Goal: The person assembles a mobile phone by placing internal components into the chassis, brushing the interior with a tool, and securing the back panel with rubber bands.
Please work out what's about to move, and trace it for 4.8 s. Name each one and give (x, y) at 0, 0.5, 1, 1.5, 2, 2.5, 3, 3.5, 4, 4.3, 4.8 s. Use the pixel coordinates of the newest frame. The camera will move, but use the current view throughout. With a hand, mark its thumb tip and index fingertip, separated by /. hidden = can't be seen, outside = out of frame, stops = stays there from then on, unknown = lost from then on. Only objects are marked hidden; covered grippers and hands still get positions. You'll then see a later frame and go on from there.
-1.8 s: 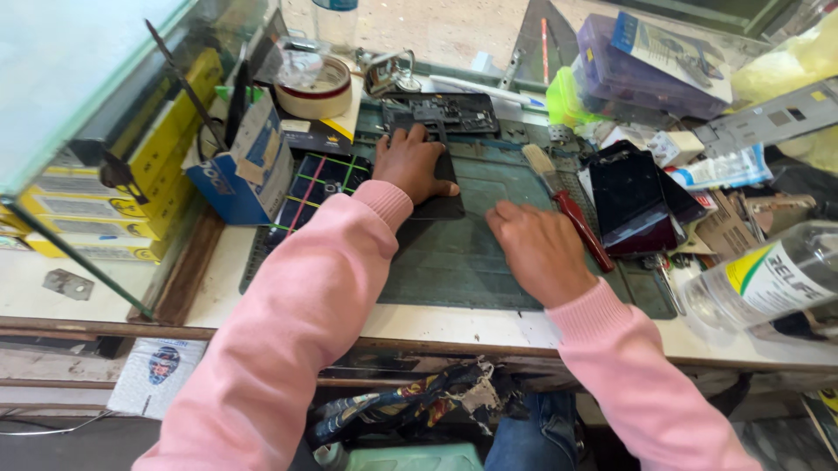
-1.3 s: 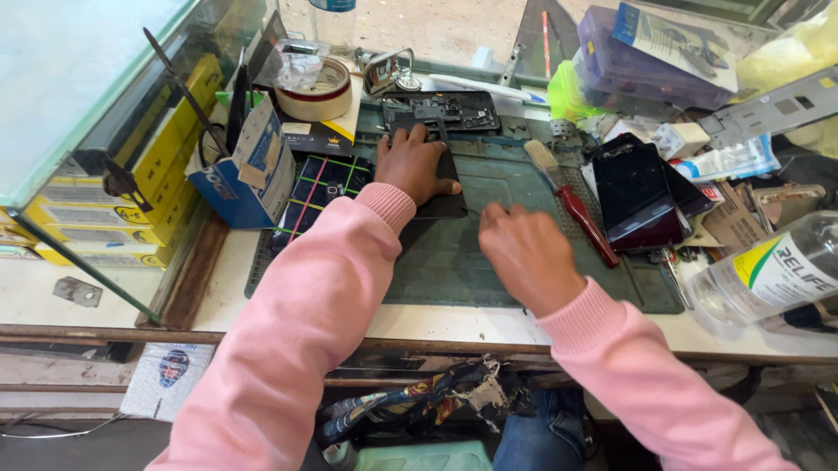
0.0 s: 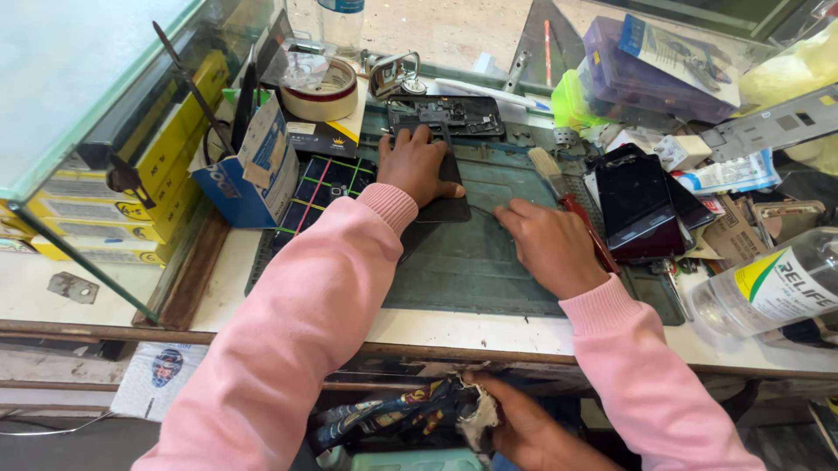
thin black screwdriver: (495, 213) (504, 205) (508, 203) (493, 219) (489, 218) (495, 224) (488, 215) (483, 209) (481, 211) (520, 175) (546, 157)
left hand: (460, 196)/(443, 156) (461, 183)/(462, 162) (480, 183)/(476, 180) (470, 198)/(450, 178) (470, 199)/(452, 178) (470, 198)/(451, 175) (470, 200)/(449, 157) (470, 198)/(449, 151) (468, 199)/(448, 155) (470, 195)/(450, 152) (460, 195)/(443, 159)
right hand: (521, 228)/(498, 212) (509, 213)/(506, 208) (511, 210)/(510, 206) (499, 229)/(509, 231) (493, 232)/(510, 232) (507, 232)/(518, 230) (510, 230)/(482, 207) (498, 228)/(481, 207) (494, 235)/(482, 212) (537, 188)/(517, 170) (561, 170)/(548, 150)

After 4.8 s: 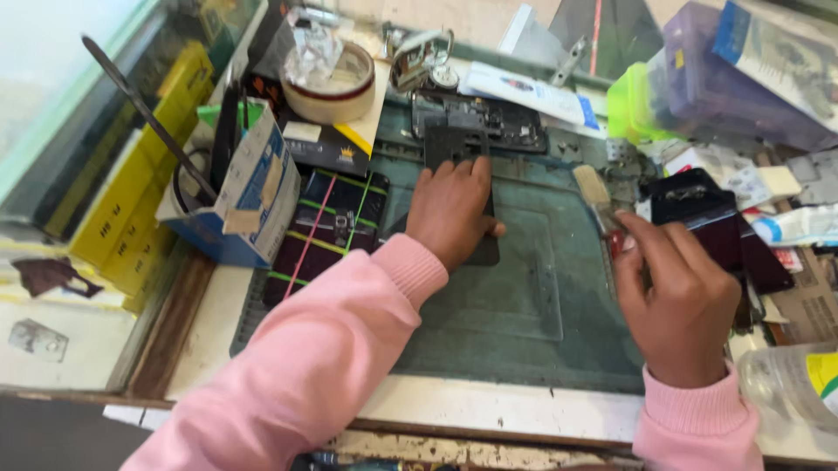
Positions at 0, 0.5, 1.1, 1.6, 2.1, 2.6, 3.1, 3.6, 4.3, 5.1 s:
black phone back panel: (462, 194) (459, 196) (459, 200) (459, 200) (459, 200) (459, 200) (471, 197) (471, 196) (486, 204) (503, 186)
thin black screwdriver: (621, 221) (626, 265) (660, 268) (657, 277) (638, 289) (527, 236) (529, 229) (544, 245) (537, 213) (558, 220)
left hand: (496, 231)/(481, 185) (495, 233)/(478, 187) outside/(486, 470) unknown
right hand: (639, 241)/(626, 214) (641, 285)/(626, 262) (649, 271)/(656, 254) (641, 273)/(656, 262) (651, 289)/(642, 269) (548, 252)/(523, 234) (555, 239)/(530, 228) (575, 252)/(540, 236) (525, 228)/(543, 211) (543, 235)/(542, 224)

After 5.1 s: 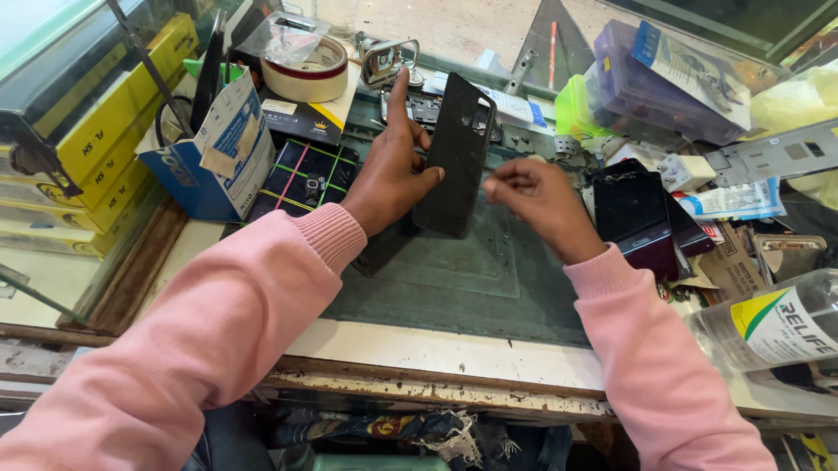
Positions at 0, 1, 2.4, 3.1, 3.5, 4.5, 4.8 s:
black phone back panel: (457, 154) (478, 141) (479, 183) (394, 201) (395, 206) (384, 198) (389, 199)
thin black screwdriver: (503, 177) (508, 173) (518, 164) (446, 173) stops
red-handled brush: (543, 170) (543, 170) (543, 170) (577, 197) (545, 241) (582, 310) (601, 248)
left hand: (437, 177)/(400, 67) (450, 175)/(427, 60) (497, 223)/(492, 139) (443, 210)/(417, 184) (434, 215)/(431, 182) (425, 197)/(421, 181) (429, 198)/(418, 183)
right hand: (491, 189)/(491, 182) (492, 189)/(499, 192) (512, 186)/(503, 170) (586, 237)/(597, 206) (567, 255)/(552, 226) (611, 313)/(575, 286) (625, 257)/(608, 228)

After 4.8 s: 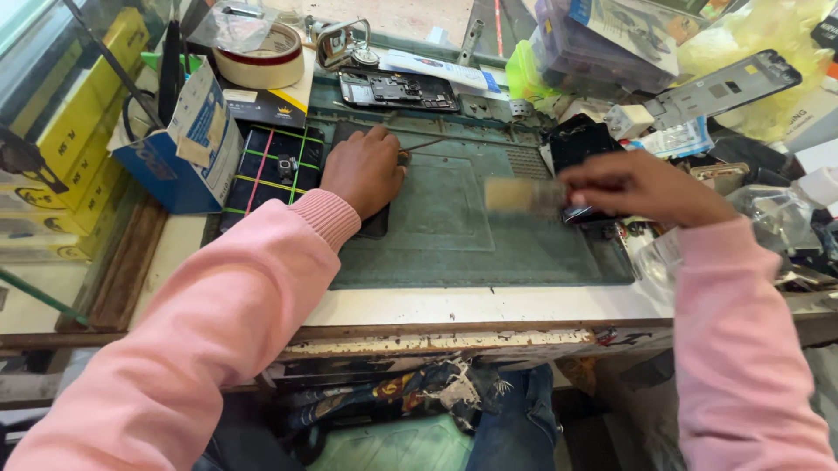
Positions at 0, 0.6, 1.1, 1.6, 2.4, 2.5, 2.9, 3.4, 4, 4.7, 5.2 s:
thin black screwdriver: (415, 147) (409, 139) (411, 136) (411, 134) (407, 134) (409, 132) (410, 132) (408, 131) (412, 136) (411, 138) (407, 140)
red-handled brush: (557, 195) (575, 214) (500, 169) (495, 136) (525, 144) (531, 130) (518, 139) (534, 161) (560, 165) (557, 181) (529, 148)
right hand: (577, 199)/(560, 177) (594, 224)/(583, 199) (525, 182)/(506, 162) (511, 149)/(498, 124) (546, 153)/(529, 132) (549, 141)/(534, 120) (535, 152)/(518, 131) (558, 169)/(541, 144) (580, 179)/(566, 161) (576, 183)/(567, 173) (546, 158)/(536, 138)

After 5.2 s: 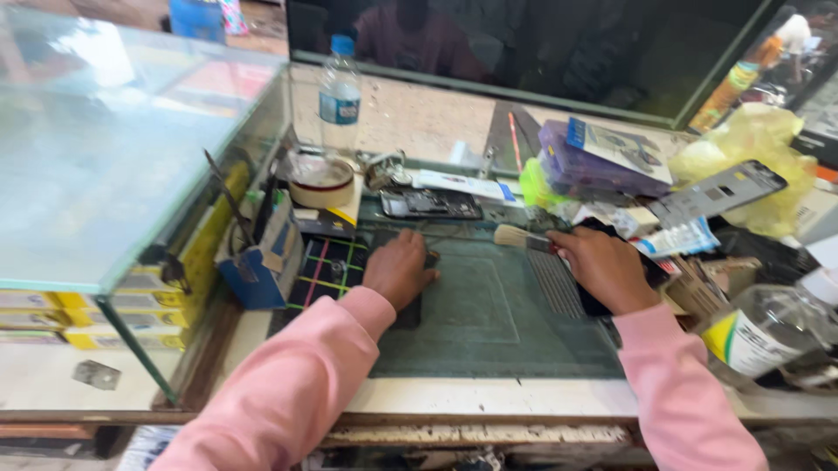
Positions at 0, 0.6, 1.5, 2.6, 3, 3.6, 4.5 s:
thin black screwdriver: (437, 241) (442, 238) (448, 235) (436, 211) (437, 209) (431, 208) (429, 212)
red-handled brush: (545, 245) (527, 233) (530, 248) (541, 228) (562, 227) (557, 240) (534, 229)
left hand: (433, 274)/(416, 250) (434, 273)/(410, 257) (447, 261)/(424, 253) (444, 260)/(420, 235) (445, 257)/(421, 234) (438, 257)/(415, 231) (437, 258)/(414, 237)
right hand: (561, 252)/(550, 235) (537, 233)/(544, 231) (536, 242)/(550, 242) (539, 232)/(555, 235) (564, 237)/(576, 237) (561, 248)/(575, 248) (539, 236)/(549, 229)

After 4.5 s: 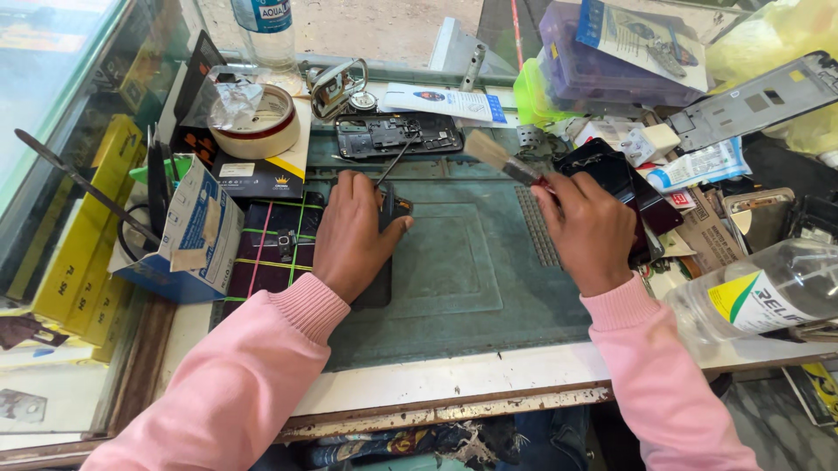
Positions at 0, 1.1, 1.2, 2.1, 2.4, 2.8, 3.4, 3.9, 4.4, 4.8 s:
black phone back panel: (359, 243) (369, 248) (369, 248) (367, 257) (371, 260) (391, 282) (396, 290) (401, 300) (446, 285) (446, 285)
thin black screwdriver: (392, 165) (290, 119) (292, 117) (402, 166) (391, 164) (407, 174) (380, 162) (411, 179) (394, 126) (489, 107)
red-handled brush: (529, 175) (592, 291) stops
dark phone screen panel: (398, 211) hidden hidden (399, 221) (403, 219) (407, 228) (431, 243) (430, 242) (444, 237) (444, 237)
left hand: (407, 224)/(375, 200) (320, 161)/(292, 126) (314, 158)/(292, 129) (386, 205)/(376, 192) (384, 199)/(373, 182) (423, 237)/(388, 201) (393, 220)/(366, 200) (371, 206)/(378, 194) (387, 176)/(377, 165) (471, 147)/(463, 135)
right hand: (535, 190)/(549, 180) (402, 234)/(408, 222) (405, 226)/(411, 219) (414, 213)/(420, 204) (419, 209)/(423, 201) (421, 224)/(428, 205) (484, 234)/(479, 204) (480, 232)/(477, 203) (475, 203)/(483, 185) (576, 103)/(574, 109)

